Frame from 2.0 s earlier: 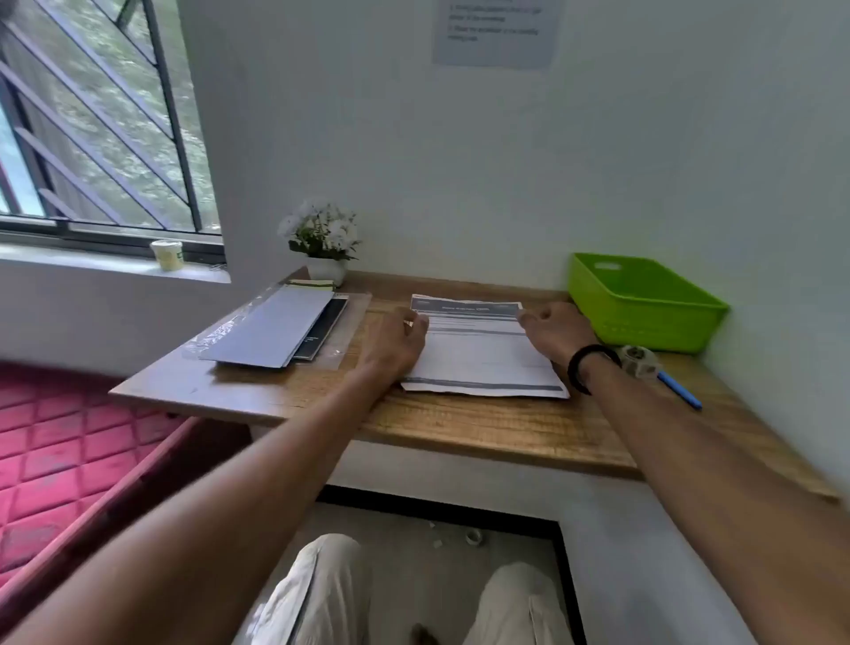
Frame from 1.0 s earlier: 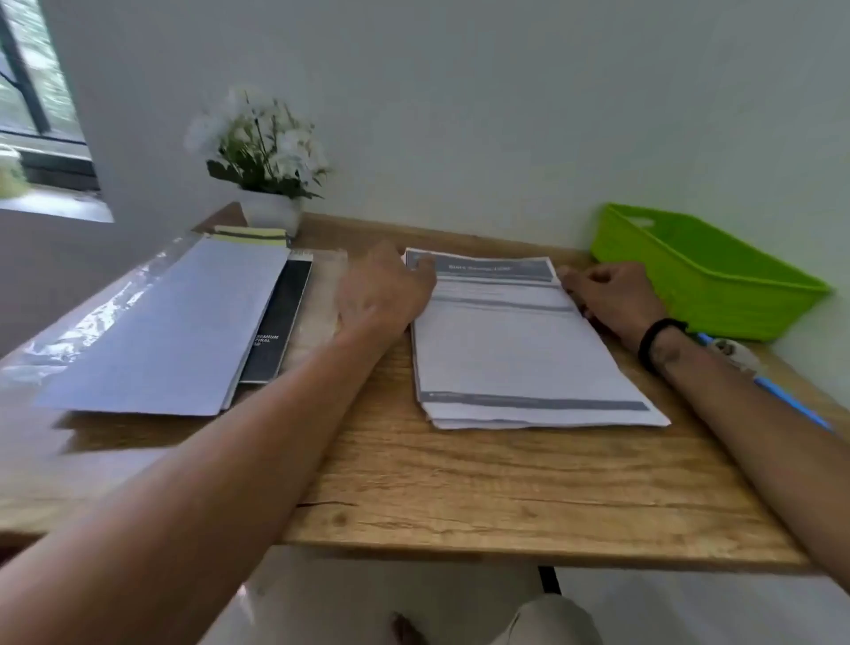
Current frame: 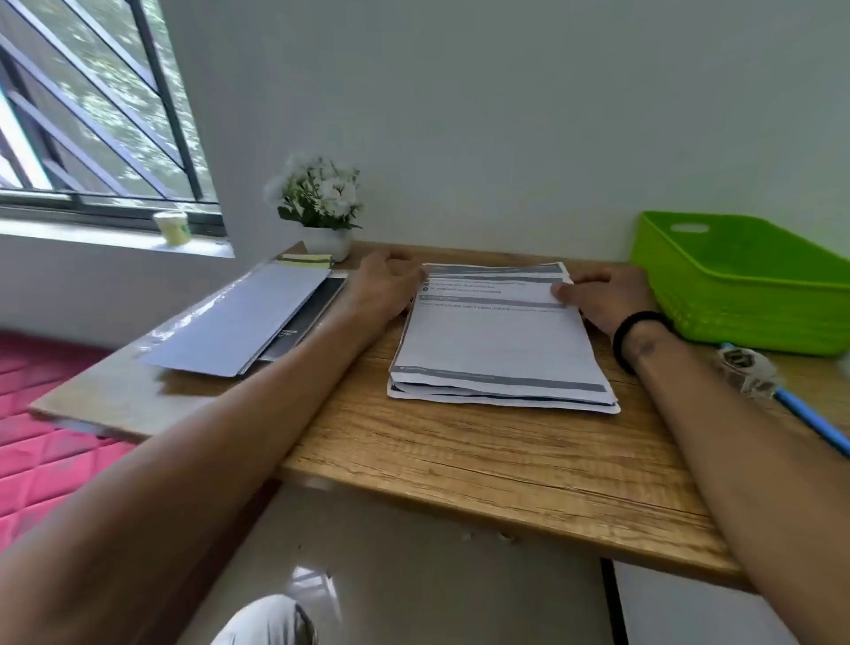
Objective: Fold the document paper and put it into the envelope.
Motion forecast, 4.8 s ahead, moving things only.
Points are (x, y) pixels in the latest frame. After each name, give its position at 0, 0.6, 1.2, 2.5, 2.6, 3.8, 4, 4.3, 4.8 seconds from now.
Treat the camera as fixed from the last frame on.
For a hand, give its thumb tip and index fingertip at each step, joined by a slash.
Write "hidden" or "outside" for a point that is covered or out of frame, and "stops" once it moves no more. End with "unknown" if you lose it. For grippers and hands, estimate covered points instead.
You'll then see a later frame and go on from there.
printed document sheet: (497, 330) (500, 323) (506, 336) (500, 321) (499, 320) (490, 327) (483, 322) (486, 319) (491, 306)
left hand: (431, 266)/(414, 261) (443, 270)/(435, 269) (425, 266)/(432, 269) (415, 217)/(420, 254) (413, 217)/(421, 248) (427, 243)/(428, 233) (422, 234)/(418, 219) (442, 245)/(433, 227) (442, 268)/(436, 248)
right hand: (546, 287)/(564, 281) (555, 268)/(560, 266) (556, 273)/(563, 266) (579, 237)/(584, 243) (578, 235)/(581, 242) (591, 235)/(565, 253) (534, 275)/(551, 254) (538, 288)/(556, 250) (561, 250)/(560, 247)

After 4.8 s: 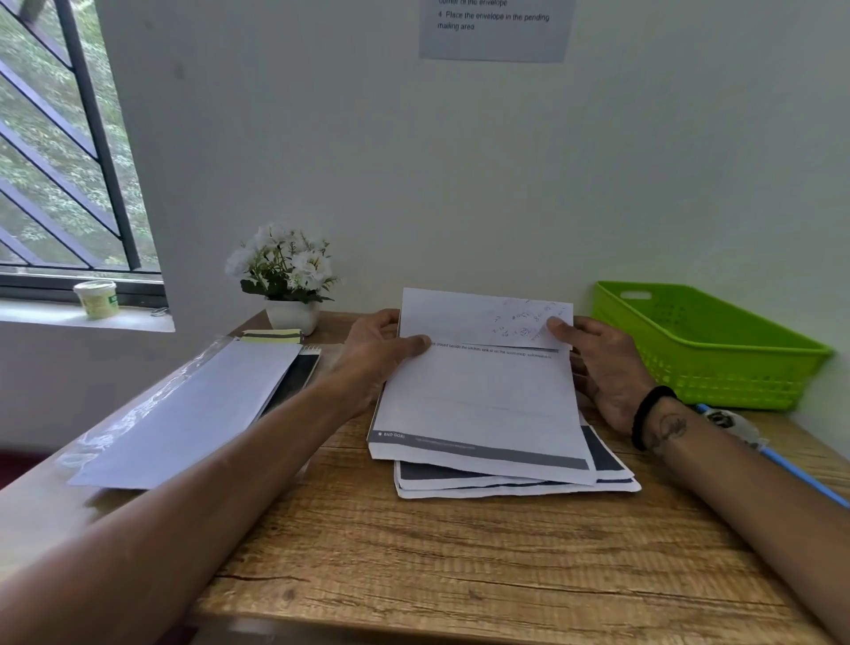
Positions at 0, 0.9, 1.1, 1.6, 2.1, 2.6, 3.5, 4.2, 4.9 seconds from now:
printed document sheet: (483, 379) (482, 363) (481, 364) (477, 385) (484, 385) (465, 368) (481, 360) (480, 335) (483, 334)
left hand: (431, 342)/(423, 321) (419, 340)/(417, 331) (415, 338)/(415, 330) (385, 285)/(414, 325) (441, 337)/(428, 324) (427, 325)/(404, 299) (442, 317)/(418, 295) (439, 340)/(427, 323) (434, 342)/(424, 328)
right hand: (547, 322)/(545, 318) (548, 338)/(542, 325) (548, 340)/(542, 324) (540, 347)/(533, 329) (545, 349)/(532, 330) (522, 347)/(525, 325) (531, 349)/(531, 335) (534, 329)/(525, 325) (540, 336)/(536, 331)

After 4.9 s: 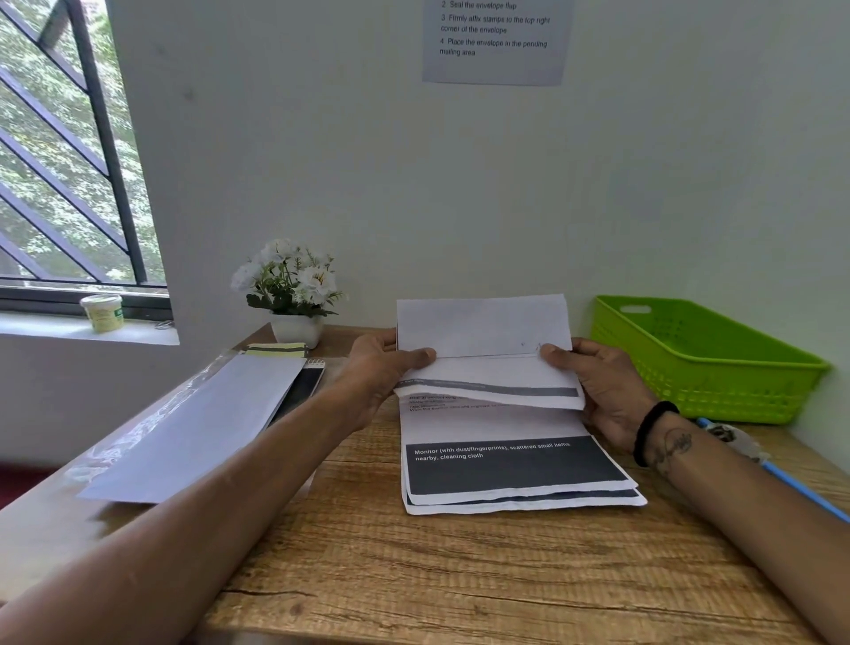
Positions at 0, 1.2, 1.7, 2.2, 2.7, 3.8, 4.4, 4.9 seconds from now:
printed document sheet: (485, 348) (470, 363) (472, 360) (484, 371) (478, 345) (487, 350) (480, 388) (468, 388)
left hand: (437, 356)/(427, 343) (388, 352)/(412, 323) (447, 326)/(448, 313) (478, 350)/(479, 347) (423, 314)/(425, 317) (436, 349)/(413, 319) (432, 381)/(421, 338) (351, 359)/(313, 334)
right hand: (541, 350)/(537, 345) (524, 379)/(521, 358) (529, 342)/(531, 336) (496, 357)/(494, 351) (536, 325)/(535, 329) (529, 364)/(557, 326) (523, 401)/(542, 356) (525, 389)/(544, 350)

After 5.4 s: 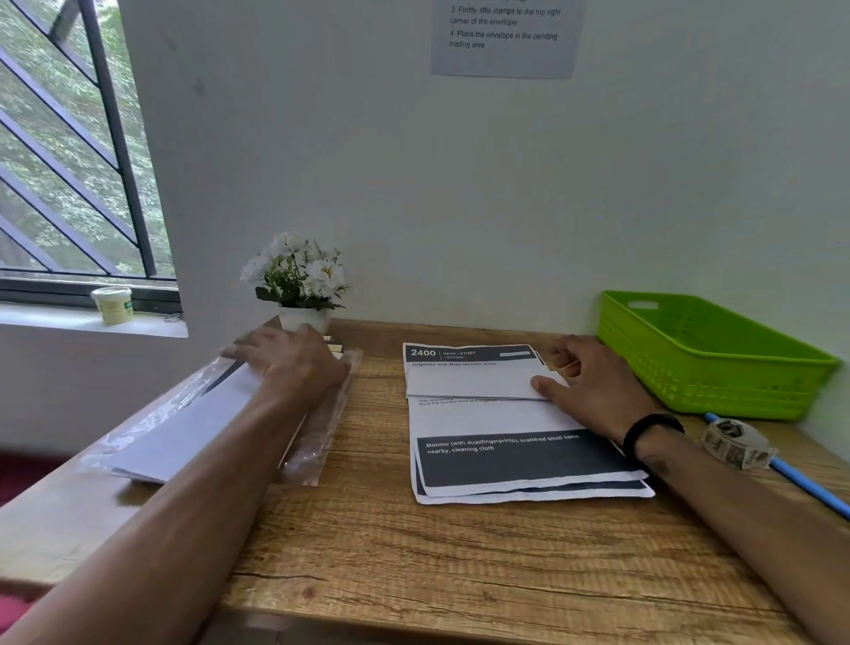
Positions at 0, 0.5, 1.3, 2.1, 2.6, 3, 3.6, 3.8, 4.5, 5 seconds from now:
printed document sheet: (478, 380) (479, 380) (512, 392) stops
white envelope with yellow flap strip: (216, 410) (221, 411) (369, 367) (434, 358) (421, 347) (430, 347) (426, 349) (420, 354) (410, 360) (426, 358)
left hand: (359, 356)/(299, 350) (362, 355)/(305, 335) (484, 376)/(481, 292) (486, 404)/(475, 302) (488, 383)/(482, 292) (459, 382)/(463, 290) (461, 381)/(465, 297) (467, 386)/(472, 313) (475, 390)/(476, 319) (487, 404)/(472, 298)
right hand: (533, 382)/(542, 352) (533, 381)/(543, 356) (534, 323)/(534, 333) (533, 350)/(530, 332) (533, 356)/(525, 333) (540, 351)/(529, 325) (532, 360)/(543, 340) (522, 363)/(547, 345) (512, 369)/(515, 363) (535, 349)/(540, 331)

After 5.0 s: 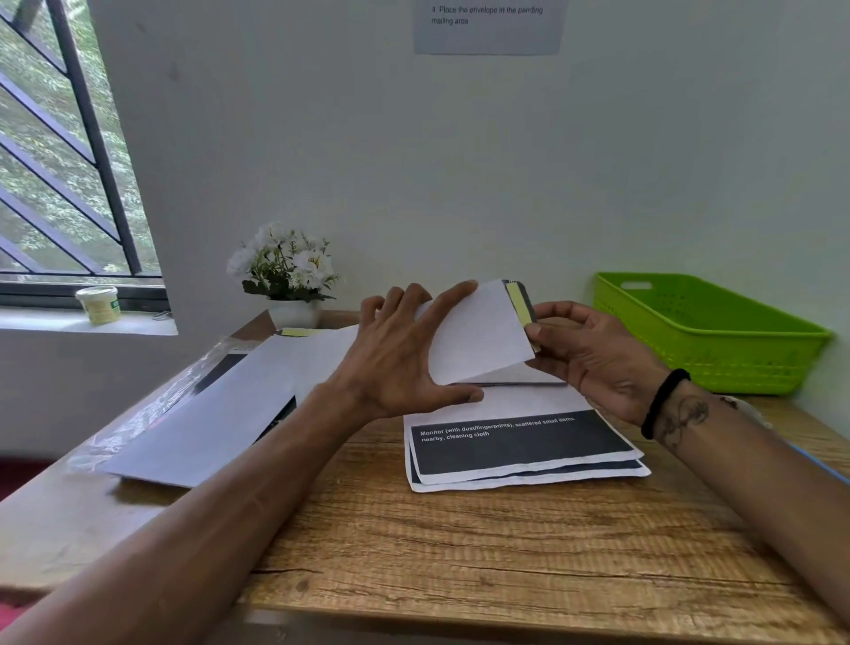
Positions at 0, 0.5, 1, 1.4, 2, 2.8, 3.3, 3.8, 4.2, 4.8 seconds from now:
printed document sheet: (511, 375) (511, 375) (511, 375) (511, 375) (511, 375) (511, 375) (490, 371) (478, 368) stops
white envelope with yellow flap strip: (414, 343) (412, 347) (404, 350) (399, 352) (399, 347) (428, 329) (426, 339) (369, 307) (372, 314) (374, 319)
left hand: (481, 390)/(463, 283) (470, 382)/(464, 290) (471, 388)/(469, 304) (478, 384)/(478, 302) (486, 384)/(492, 300) (465, 376)/(459, 273) (465, 378)/(467, 282) (412, 336)/(400, 260) (412, 340)/(400, 271) (415, 344)/(405, 277)
right hand: (528, 332)/(532, 315) (522, 337)/(537, 331) (523, 352)/(514, 336) (513, 338)/(506, 332) (500, 345)/(493, 337) (517, 320)/(495, 302) (497, 347)/(474, 325) (525, 358)/(540, 341) (507, 387)/(521, 358) (514, 381)/(527, 346)

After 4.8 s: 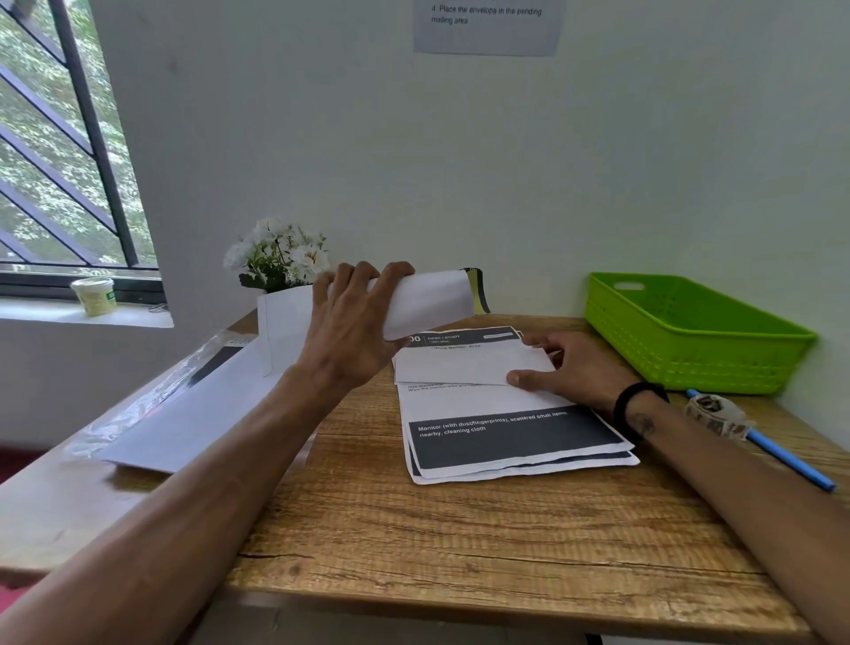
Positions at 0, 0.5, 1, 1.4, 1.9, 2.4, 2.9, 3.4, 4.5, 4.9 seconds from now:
printed document sheet: (471, 366) (474, 370) (479, 366) (505, 331) (561, 264) (533, 291) (536, 302) (541, 307) (502, 300) (487, 299)
white envelope with yellow flap strip: (369, 314) (363, 312) (363, 312) (360, 312) (344, 308) (344, 307) (350, 311) (357, 317) (369, 313) (374, 314)
left hand: (410, 340)/(400, 273) (401, 337)/(391, 268) (400, 337)/(389, 268) (399, 335)/(388, 267) (386, 327)/(369, 259) (397, 331)/(376, 243) (405, 341)/(389, 249) (411, 348)/(404, 260) (417, 341)/(412, 261) (419, 342)/(416, 264)
right hand: (506, 378)/(519, 344) (537, 351)/(527, 329) (523, 365)/(529, 334) (552, 327)/(556, 310) (604, 285)/(619, 277) (584, 301)/(592, 283) (593, 303)/(591, 288) (598, 301)/(593, 290) (552, 309)/(559, 301) (492, 334)/(505, 310)

